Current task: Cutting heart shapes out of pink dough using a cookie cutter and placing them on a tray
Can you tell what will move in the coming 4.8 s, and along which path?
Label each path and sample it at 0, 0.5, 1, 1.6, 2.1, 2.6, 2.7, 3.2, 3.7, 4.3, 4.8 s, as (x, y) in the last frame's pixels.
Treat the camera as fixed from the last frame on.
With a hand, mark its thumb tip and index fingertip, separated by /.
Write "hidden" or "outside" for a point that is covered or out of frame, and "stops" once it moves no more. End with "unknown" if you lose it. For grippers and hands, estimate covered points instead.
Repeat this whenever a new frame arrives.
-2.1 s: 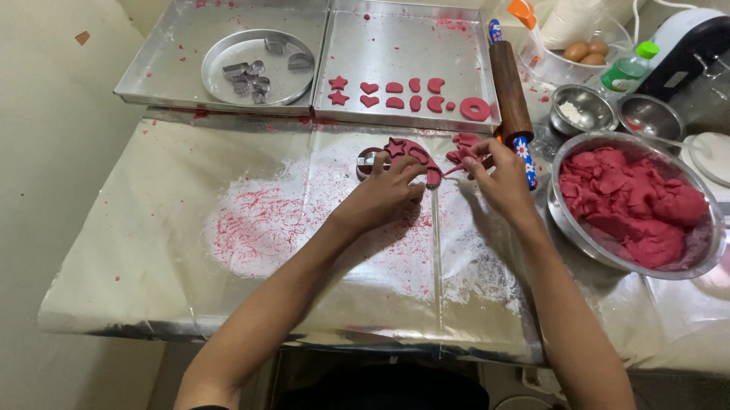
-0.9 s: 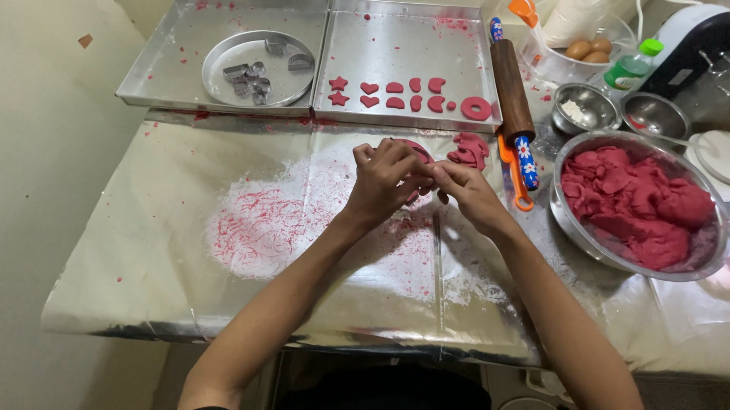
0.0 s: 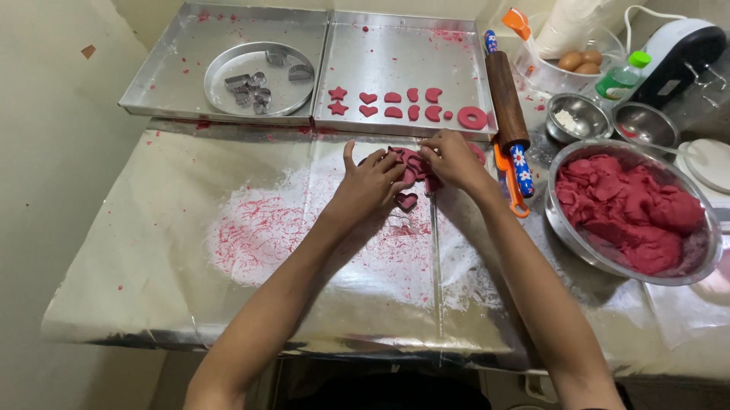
pink dough trimming: (415, 155) (404, 152) (402, 152) (400, 152) (409, 141) (451, 142) (458, 149) hidden hidden hidden hidden
left hand: (408, 182)/(403, 166) (410, 185)/(395, 165) (409, 185)/(396, 164) (409, 184)/(396, 167) (409, 184)/(396, 167) (407, 186)/(396, 165) (407, 187)/(397, 165) (421, 194)/(416, 169) stops
right hand: (423, 149)/(419, 150) (406, 154)/(410, 153) (406, 152)/(412, 154) (404, 152)/(411, 155) (410, 134)/(409, 145) (449, 138)/(456, 144) (463, 153)/(468, 149) (436, 177)/(424, 173) (431, 178)/(430, 170) (431, 181)/(433, 175) (429, 174)/(432, 167)

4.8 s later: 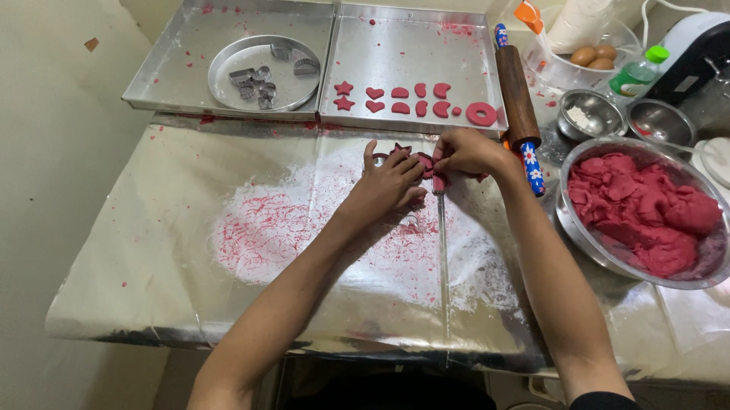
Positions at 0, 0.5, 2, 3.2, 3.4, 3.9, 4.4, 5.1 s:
orange plastic spatula: hidden hidden (525, 179) (517, 190) (515, 196) (516, 192) (506, 200) (472, 194)
small pink dough scrap: (437, 169) (432, 154) hidden hidden hidden hidden hidden hidden
left hand: (428, 190)/(423, 166) (429, 189)/(423, 164) (413, 174)/(413, 165) (412, 177)/(412, 167) (414, 179)/(412, 173) (412, 179)/(411, 169) (412, 179)/(413, 168) (390, 151)/(391, 141)
right hand: (437, 171)/(440, 164) (429, 165)/(429, 156) (512, 164)/(521, 153) (514, 158)/(519, 157) (513, 160)/(518, 160) (504, 148)/(519, 152) (495, 201)/(509, 178) (495, 203)/(499, 186)

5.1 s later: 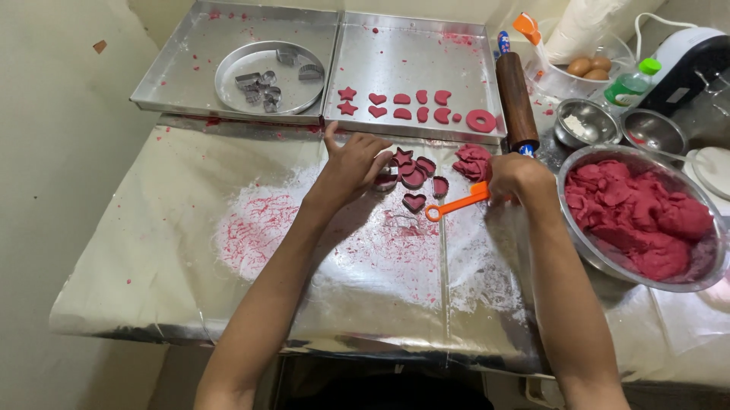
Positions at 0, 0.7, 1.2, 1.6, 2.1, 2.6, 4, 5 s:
orange plastic spatula: (470, 198) (464, 216) (459, 243) (460, 194) (479, 135) (470, 147) stops
left hand: (391, 155)/(392, 146) (391, 157)/(391, 149) (391, 160)/(390, 151) (391, 163)/(390, 157) (404, 178)/(400, 170) (419, 184)/(420, 172) (416, 193)/(415, 186) (415, 191)/(416, 185)
right hand: (493, 208)/(496, 191) (464, 228)/(464, 202) (447, 246)/(449, 229) (447, 179)/(447, 175) (496, 122)/(527, 94) (482, 132)/(494, 122) (470, 137)/(474, 127) (467, 139)/(468, 133)

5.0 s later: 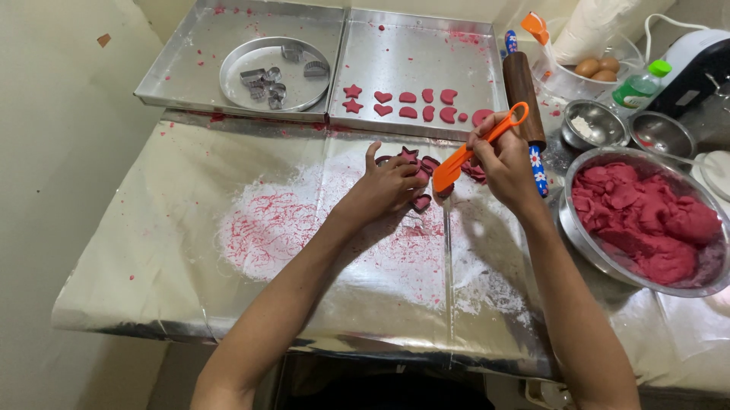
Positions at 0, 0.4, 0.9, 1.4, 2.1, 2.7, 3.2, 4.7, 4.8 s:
orange plastic spatula: (474, 148) (467, 151) (468, 148) (461, 151) (459, 154) (461, 152) (461, 150) (455, 149) (453, 141)
left hand: (420, 191)/(421, 184) (422, 191)/(422, 185) (422, 190)/(422, 184) (422, 190)/(423, 184) (422, 193)/(424, 183) (421, 174)/(426, 155) (425, 174)/(429, 162) (419, 172)/(422, 164) (420, 171)/(422, 164)
right hand: (475, 139)/(477, 133) (466, 143)/(465, 137) (469, 143)/(468, 136) (464, 145)/(460, 138) (456, 152)/(452, 144) (458, 147)/(458, 137) (453, 153)/(456, 145) (443, 155)/(443, 147) (441, 153)/(441, 146)

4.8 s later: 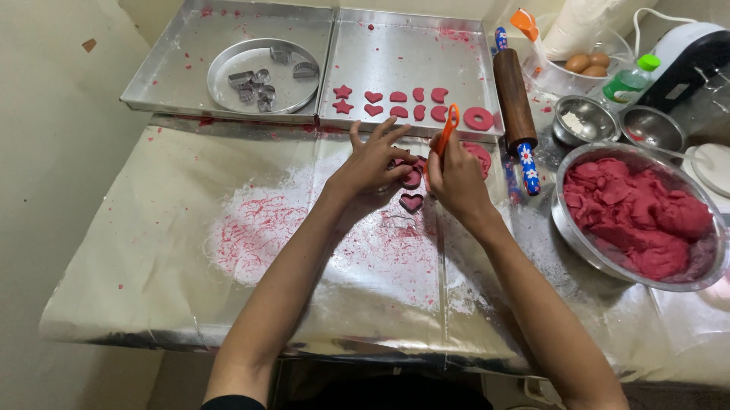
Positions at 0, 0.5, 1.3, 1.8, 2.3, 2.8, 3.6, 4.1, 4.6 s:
orange plastic spatula: (443, 139) (438, 140) (442, 138) (448, 136) (425, 128) (443, 138) (483, 129) (491, 127) (490, 127)
left hand: (411, 170)/(413, 163) (411, 171)/(412, 163) (411, 171)/(413, 163) (411, 172)/(413, 161) (411, 173)/(413, 160) (412, 173)/(415, 158) (416, 165)/(411, 162) (412, 150)/(403, 151) (422, 167)/(414, 160)
right hand: (431, 152)/(431, 145) (429, 151)/(428, 139) (431, 147)/(432, 137) (439, 141)/(441, 134) (416, 144)/(416, 140) (430, 144)/(433, 135) (471, 126)/(476, 124) (479, 126)/(483, 122) (478, 127)/(482, 123)

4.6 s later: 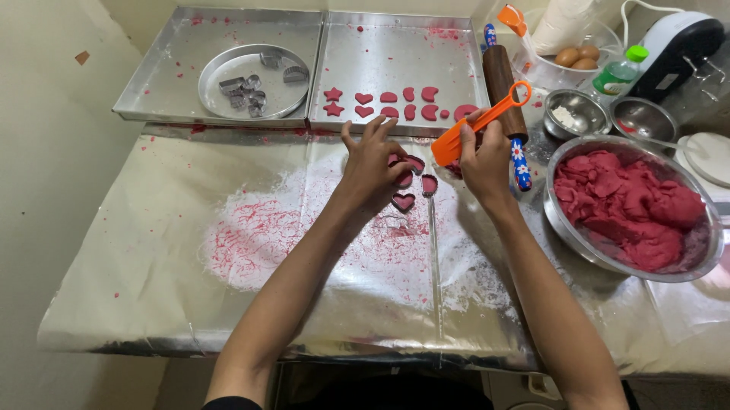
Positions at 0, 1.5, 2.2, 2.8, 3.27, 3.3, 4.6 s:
orange plastic spatula: (478, 124) (475, 127) (521, 112) (495, 114) (437, 108) (433, 109) (421, 107)
left hand: (413, 167)/(404, 160) (409, 162)/(401, 158) (432, 143)/(422, 141) (406, 148)/(409, 143) (391, 166)/(387, 165) stops
right hand: (467, 125)/(470, 121) (462, 128)/(467, 125) (514, 111)/(514, 104) (486, 114)/(489, 113) (428, 112)/(427, 113) (425, 112)/(423, 113) (413, 112)/(411, 114)

